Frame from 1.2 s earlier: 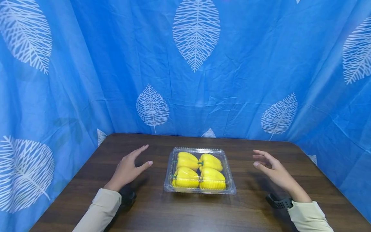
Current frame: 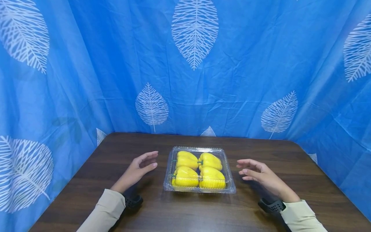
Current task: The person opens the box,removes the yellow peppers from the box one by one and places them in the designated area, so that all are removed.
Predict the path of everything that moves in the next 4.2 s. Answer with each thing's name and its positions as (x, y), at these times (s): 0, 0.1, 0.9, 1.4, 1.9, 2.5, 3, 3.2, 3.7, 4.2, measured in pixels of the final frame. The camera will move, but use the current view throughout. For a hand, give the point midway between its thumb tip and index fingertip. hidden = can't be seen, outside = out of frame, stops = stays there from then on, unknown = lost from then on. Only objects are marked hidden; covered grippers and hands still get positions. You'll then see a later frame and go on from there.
left hand: (158, 159) (158, 160) (164, 164) (166, 169) (168, 172) (169, 175) stops
right hand: (242, 167) (241, 167) (237, 175) (236, 182) (235, 186) stops

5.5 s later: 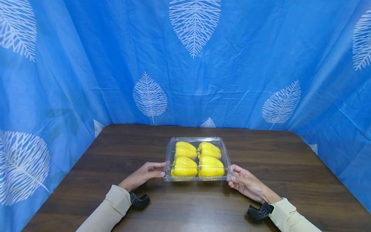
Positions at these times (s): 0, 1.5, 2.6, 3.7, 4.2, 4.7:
left hand: (168, 168) (167, 163) (167, 160) (167, 163) stops
right hand: (233, 176) (230, 165) (235, 151) (231, 131) (229, 125) (227, 126)

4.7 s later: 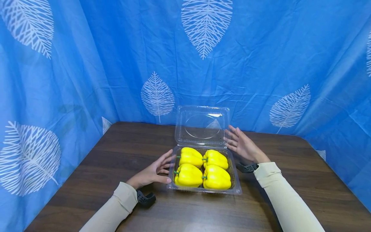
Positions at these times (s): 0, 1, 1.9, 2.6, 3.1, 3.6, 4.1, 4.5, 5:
right hand: (234, 128) (232, 135) (231, 136) (228, 143) (226, 155) (223, 168) (220, 175) (218, 177) (218, 177)

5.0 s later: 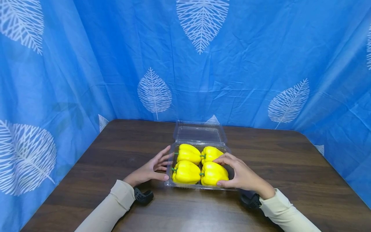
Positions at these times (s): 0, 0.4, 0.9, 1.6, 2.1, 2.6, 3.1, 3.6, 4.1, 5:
yellow bell pepper: (214, 174) (215, 173) (216, 173) (217, 169) (221, 163) (229, 152) (239, 147) (245, 147) (246, 149) (242, 153)
right hand: (215, 174) (216, 173) (219, 171) (221, 167) (225, 160) (235, 151) (245, 145) (250, 143) (250, 146) (247, 149)

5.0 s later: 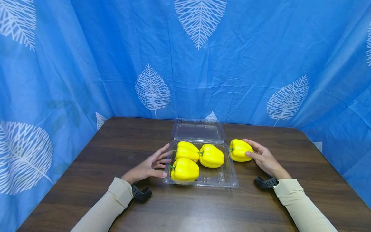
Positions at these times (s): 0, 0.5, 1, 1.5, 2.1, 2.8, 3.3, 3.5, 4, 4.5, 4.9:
right hand: (246, 147) (245, 147) (245, 146) (246, 145) (247, 141) (238, 143) (230, 144) (226, 145) (220, 149) (218, 152) (217, 155)

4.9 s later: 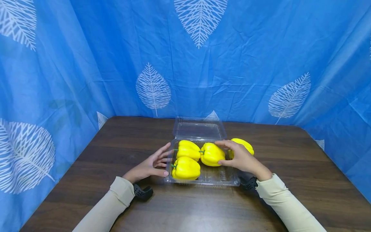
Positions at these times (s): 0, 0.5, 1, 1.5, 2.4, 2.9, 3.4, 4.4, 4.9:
yellow bell pepper: (213, 155) (213, 155) (213, 155) (214, 153) (223, 146) (229, 143) (239, 138) (259, 138) (265, 141)
right hand: (218, 154) (218, 155) (218, 155) (218, 154) (229, 145) (235, 141) (245, 137) (266, 137) (273, 140)

